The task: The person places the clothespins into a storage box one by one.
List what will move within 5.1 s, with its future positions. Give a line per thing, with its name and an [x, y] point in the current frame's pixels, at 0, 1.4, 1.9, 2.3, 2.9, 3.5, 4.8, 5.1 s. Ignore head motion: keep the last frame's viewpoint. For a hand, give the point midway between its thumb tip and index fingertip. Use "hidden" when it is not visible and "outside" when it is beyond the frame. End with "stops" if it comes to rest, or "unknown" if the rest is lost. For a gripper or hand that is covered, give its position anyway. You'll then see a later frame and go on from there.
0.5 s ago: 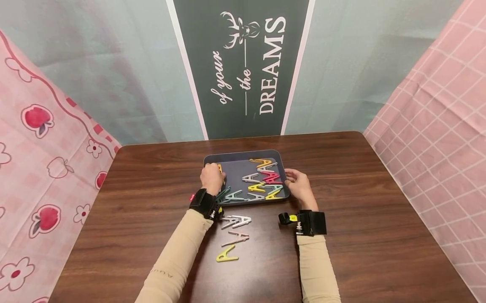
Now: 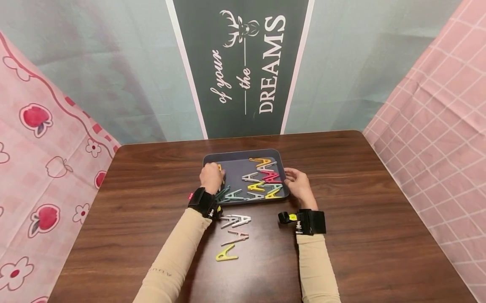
left hand: [225, 172] [228, 173] [238, 190] [245, 207] [248, 222] [243, 224] [246, 222] [248, 216]

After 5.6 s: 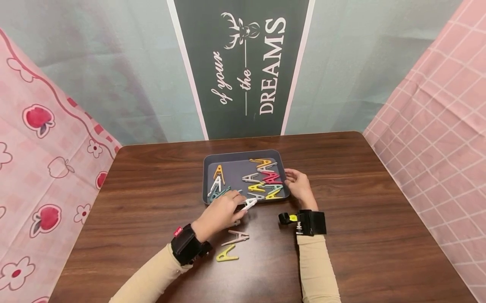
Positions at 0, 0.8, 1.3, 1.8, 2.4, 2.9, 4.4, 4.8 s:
white clothespin: [248, 205] [245, 186] [242, 177] [238, 175] [236, 177] [232, 181] [228, 182] [228, 182]
left hand: [251, 207] [248, 190] [245, 180] [241, 179] [238, 179] [234, 182] [226, 180] [228, 189]

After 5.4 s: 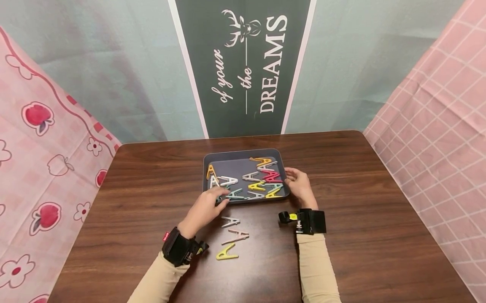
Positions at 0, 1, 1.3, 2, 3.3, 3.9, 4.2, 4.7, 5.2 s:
gray clothespin: [231, 221] [231, 221] [231, 221] [232, 221] [235, 214] [236, 198] [234, 191] [233, 183] [238, 183]
left hand: [233, 199] [236, 213] [235, 216] [235, 223] [239, 217] [239, 202] [237, 195] [238, 186] [243, 185]

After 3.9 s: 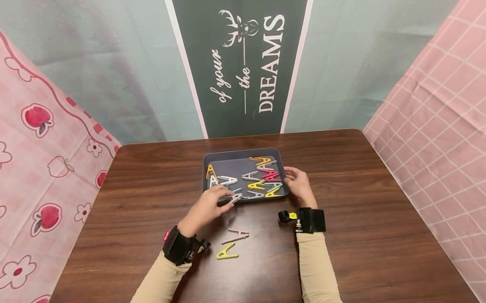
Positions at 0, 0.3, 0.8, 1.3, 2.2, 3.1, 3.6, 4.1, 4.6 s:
gray clothespin: [235, 198] [233, 191] [232, 182] [237, 182] [243, 182] stops
left hand: [238, 201] [236, 194] [237, 185] [242, 185] [247, 184] [247, 183] [248, 185] [248, 196] [248, 208]

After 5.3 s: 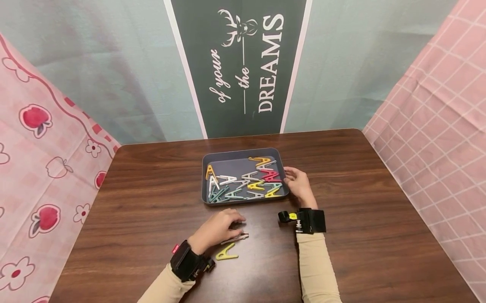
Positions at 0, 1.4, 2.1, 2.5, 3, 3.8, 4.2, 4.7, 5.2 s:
pale pink clothespin: [240, 236] [239, 234] [237, 223] [234, 212] [232, 203] [230, 185] [228, 179] [226, 174] [223, 171]
left hand: [248, 229] [244, 238] [241, 226] [239, 215] [236, 205] [234, 186] [232, 180] [229, 175] [226, 171]

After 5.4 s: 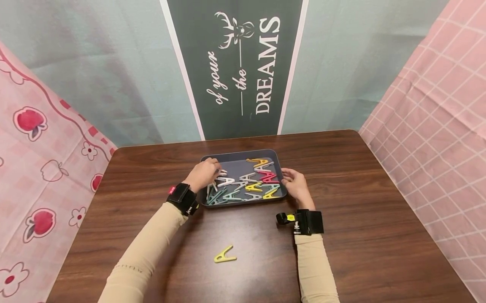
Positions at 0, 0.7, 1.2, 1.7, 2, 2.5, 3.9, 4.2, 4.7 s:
left hand: [224, 172] [226, 173] [225, 173] [214, 173] [213, 175] [218, 176] [235, 218] [236, 231] [233, 249]

